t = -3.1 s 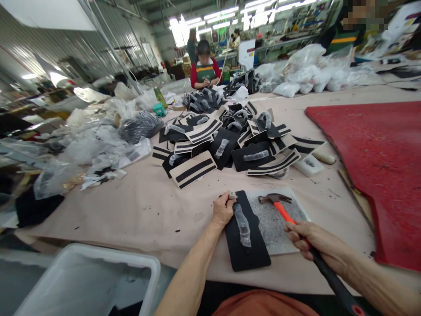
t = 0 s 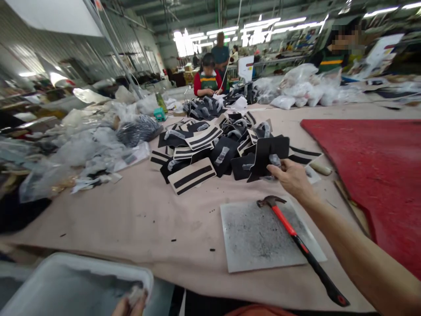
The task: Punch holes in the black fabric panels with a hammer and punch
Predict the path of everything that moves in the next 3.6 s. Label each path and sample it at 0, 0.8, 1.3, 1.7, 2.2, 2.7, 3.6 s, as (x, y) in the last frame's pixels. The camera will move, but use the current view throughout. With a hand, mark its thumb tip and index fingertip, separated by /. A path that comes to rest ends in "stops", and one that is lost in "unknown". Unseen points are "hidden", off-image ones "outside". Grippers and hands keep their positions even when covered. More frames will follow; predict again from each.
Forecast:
claw hammer with orange and black handle: (293, 235) (293, 235) (293, 235) (293, 235) (293, 235) (293, 235) (279, 214)
white-wrapped hole punch: hidden (220, 215) (224, 207) (227, 204) (228, 205) (231, 210) (234, 209)
black fabric panel with handle and striped back: (271, 155) (241, 243) (242, 245) stops
right hand: (269, 168)/(273, 168) (232, 216)/(232, 217) (233, 232)/(235, 218) (234, 235)/(233, 224) (234, 237)/(233, 223) (240, 235)/(238, 222) (267, 213)/(273, 221)

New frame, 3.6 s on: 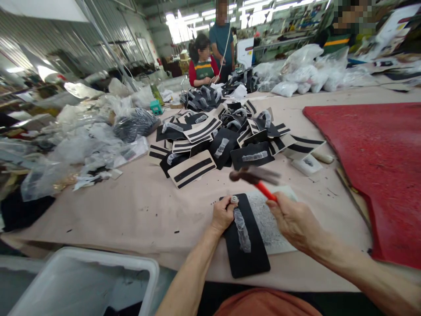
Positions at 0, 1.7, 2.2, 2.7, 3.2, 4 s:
claw hammer with orange and black handle: (280, 204) (294, 221) stops
white-wrapped hole punch: (234, 200) hidden (199, 207) (224, 199) stops
black fabric panel with handle and striped back: (245, 235) (237, 204) (244, 233) stops
right hand: (268, 204)/(274, 211) (237, 200)/(226, 195) (243, 227)/(248, 213) (233, 232)/(238, 215) (230, 234)/(237, 216) (243, 228)/(247, 212)

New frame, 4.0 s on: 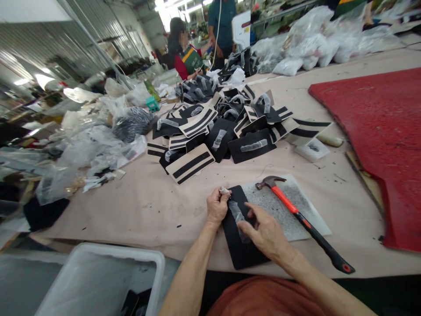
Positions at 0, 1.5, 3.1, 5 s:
claw hammer with orange and black handle: (296, 213) (272, 196) (287, 215) (287, 215)
white-wrapped hole punch: (224, 191) (229, 194) (194, 185) hidden
black fabric panel with handle and striped back: (243, 226) (241, 228) (234, 210) hidden
left hand: (228, 193)/(229, 190) (231, 196)/(234, 195) (200, 183)/(204, 185) unknown
right hand: (242, 219)/(247, 203) (258, 195)/(267, 203) (237, 212)/(231, 214) (250, 145)/(254, 144)

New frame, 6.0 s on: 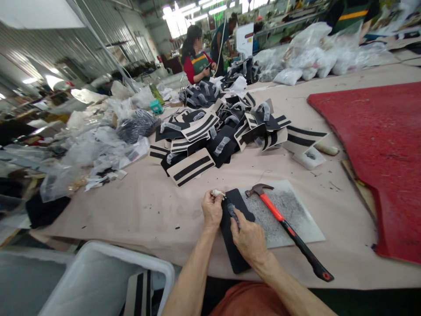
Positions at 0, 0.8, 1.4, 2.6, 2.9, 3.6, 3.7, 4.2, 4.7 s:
claw hammer with orange and black handle: (284, 223) (284, 223) (284, 223) (272, 212) (287, 182) (286, 217) stops
white-wrapped hole punch: (218, 194) (224, 193) (224, 193) (231, 194) (231, 195) (231, 196) (230, 197) (192, 196) (203, 202)
black fabric panel with wrapped handle: (239, 230) (239, 228) (239, 228) (240, 228) (240, 228) (240, 228) (241, 231) (230, 228) (239, 229)
left hand: (221, 193)/(219, 192) (228, 195)/(223, 188) (227, 195)/(227, 191) (231, 198)/(235, 196) (231, 199)/(235, 195) (231, 199)/(235, 195) (231, 198)/(234, 194) (195, 195)/(192, 193) (207, 200)/(206, 198)
right hand: (234, 219)/(234, 209) (234, 219)/(233, 214) (233, 219)/(232, 214) (260, 206)/(271, 214) (268, 192)/(273, 202) (254, 217)/(246, 210) (241, 224)/(232, 221) (232, 216)/(228, 214) (230, 211)/(234, 200)

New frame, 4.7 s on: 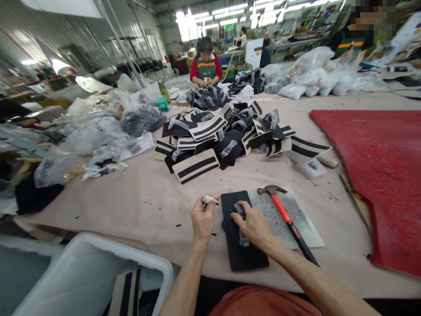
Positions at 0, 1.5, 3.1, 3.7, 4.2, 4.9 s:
claw hammer with orange and black handle: (289, 222) (291, 227) (281, 203) (290, 217) stops
white-wrapped hole punch: (209, 200) (235, 197) (236, 199) (236, 198) (207, 181) (181, 223)
black fabric panel with wrapped handle: (243, 230) (246, 232) (246, 232) (246, 232) (245, 232) (232, 214)
left hand: (214, 199)/(212, 196) (236, 200)/(239, 198) (236, 201)/(240, 200) (235, 201)/(240, 199) (213, 181)/(210, 182) (187, 219)/(183, 219)
right hand: (235, 212)/(238, 202) (282, 221)/(283, 217) (268, 203)/(274, 211) (261, 213)/(257, 204) (245, 213)/(235, 212) (233, 199)/(237, 199)

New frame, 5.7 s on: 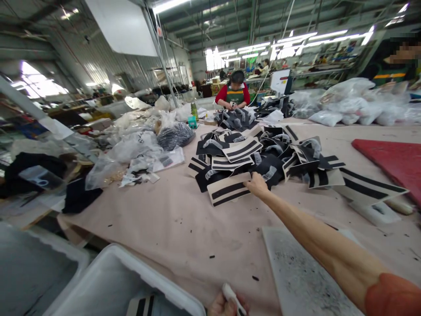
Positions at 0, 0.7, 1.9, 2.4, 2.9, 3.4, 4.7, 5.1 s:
claw hammer with orange and black handle: (360, 277) (360, 277) (360, 277) (360, 277) (360, 277) (360, 277) hidden (373, 277)
white-wrapped hole punch: (232, 265) (244, 275) (272, 227) (273, 226) (273, 225) (273, 226) (281, 230) (281, 232)
black fabric panel with handle and striped back: (230, 188) (296, 234) (293, 277) (293, 277) (300, 279) stops
right hand: (245, 182)/(248, 176) (306, 258)/(291, 243) (284, 253)/(280, 243) (283, 254)/(279, 244) (287, 254)/(281, 243) (284, 257)/(281, 244) unknown

